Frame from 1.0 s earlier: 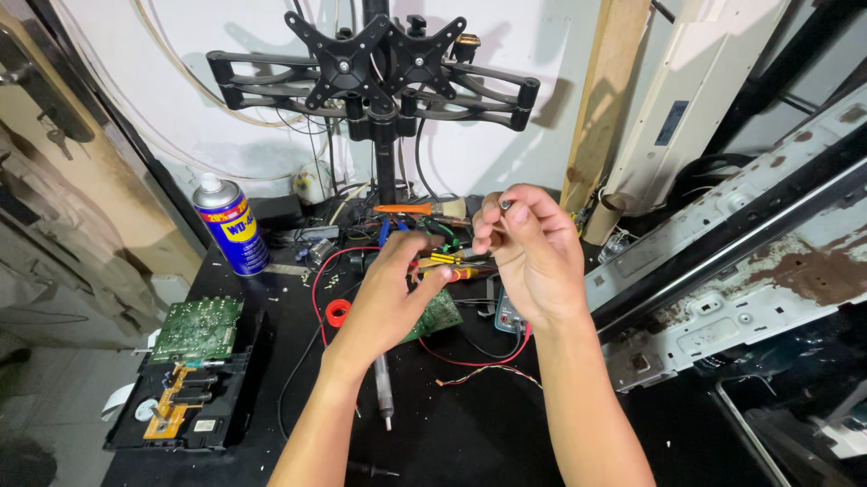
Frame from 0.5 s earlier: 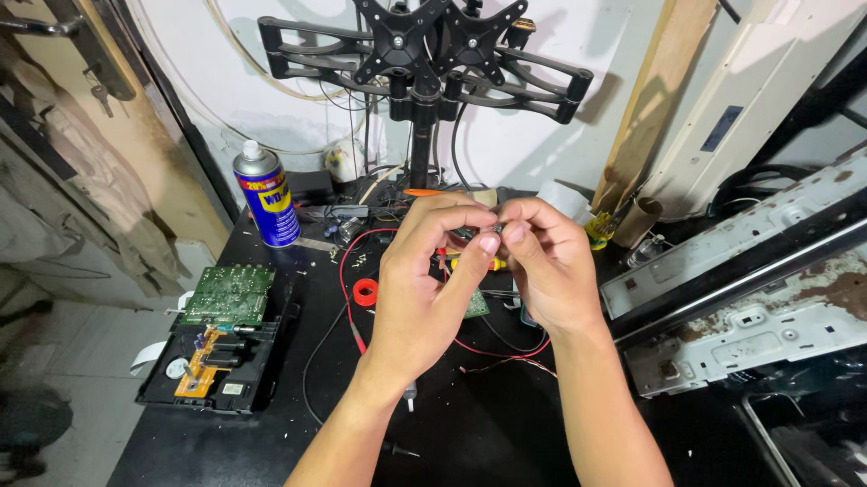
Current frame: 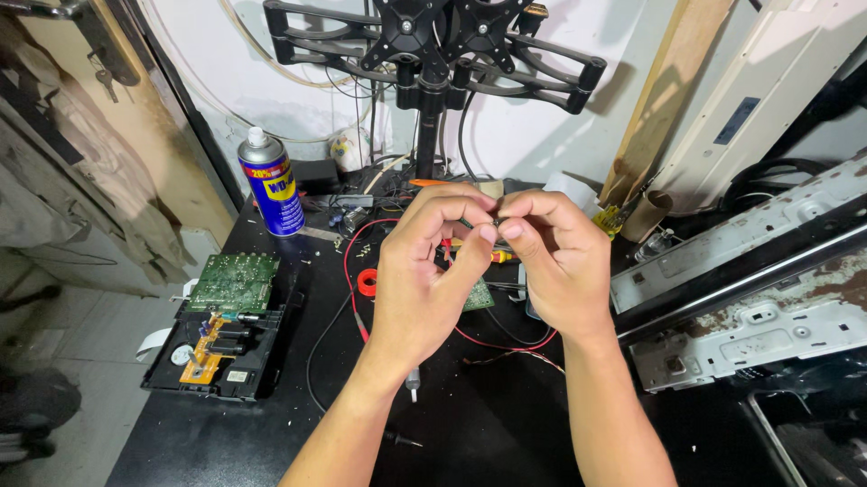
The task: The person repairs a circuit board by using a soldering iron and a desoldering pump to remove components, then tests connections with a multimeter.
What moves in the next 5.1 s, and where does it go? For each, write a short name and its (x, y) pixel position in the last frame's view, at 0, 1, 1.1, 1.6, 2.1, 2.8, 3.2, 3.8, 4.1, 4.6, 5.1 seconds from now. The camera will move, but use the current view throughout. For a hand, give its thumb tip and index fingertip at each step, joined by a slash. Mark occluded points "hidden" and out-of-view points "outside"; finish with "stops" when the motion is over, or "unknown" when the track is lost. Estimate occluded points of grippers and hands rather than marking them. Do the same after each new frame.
small dark capacitor: (496, 221) (496, 229) (495, 231) (481, 224) (466, 227) (485, 216) (486, 223) (481, 224) (505, 199) (554, 175) (534, 184)
brown circuit board with green underside: (474, 294) (474, 294) (474, 294) (474, 294) (474, 294) (474, 294) (474, 294) (474, 294) (474, 294) (464, 294) (461, 222)
left hand: (492, 233)/(488, 223) (482, 239)/(481, 218) (484, 239)/(479, 222) (471, 233)/(461, 219) (465, 234)/(451, 221) (470, 230)/(463, 210) (480, 232)/(473, 219) (471, 232)/(469, 225) (469, 251)/(458, 215) (445, 333)/(450, 272) (451, 223)/(467, 220)
right hand: (506, 224)/(508, 213) (511, 225)/(506, 223) (508, 225)/(504, 225) (484, 234)/(492, 217) (469, 233)/(479, 219) (498, 215)/(490, 211) (503, 218)/(495, 216) (492, 223)/(490, 220) (511, 198)/(507, 197) (559, 183)/(560, 174) (542, 189)/(546, 184)

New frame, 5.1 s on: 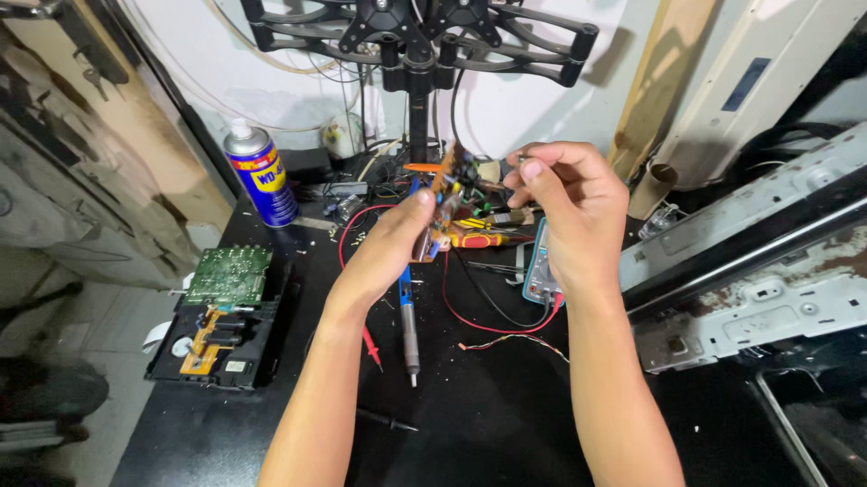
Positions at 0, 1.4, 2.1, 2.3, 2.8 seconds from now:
small dark capacitor: (523, 158) (477, 188) (453, 205) stops
brown circuit board with green underside: (444, 200) (366, 196) (373, 205) (370, 205) (384, 202)
left hand: (440, 203)/(461, 200) (350, 159)/(439, 157) (366, 163)/(446, 165) (364, 164)/(447, 165) (370, 168)/(449, 172)
right hand: (531, 163)/(535, 157) (484, 197)/(500, 170) (467, 207)/(467, 195) stops

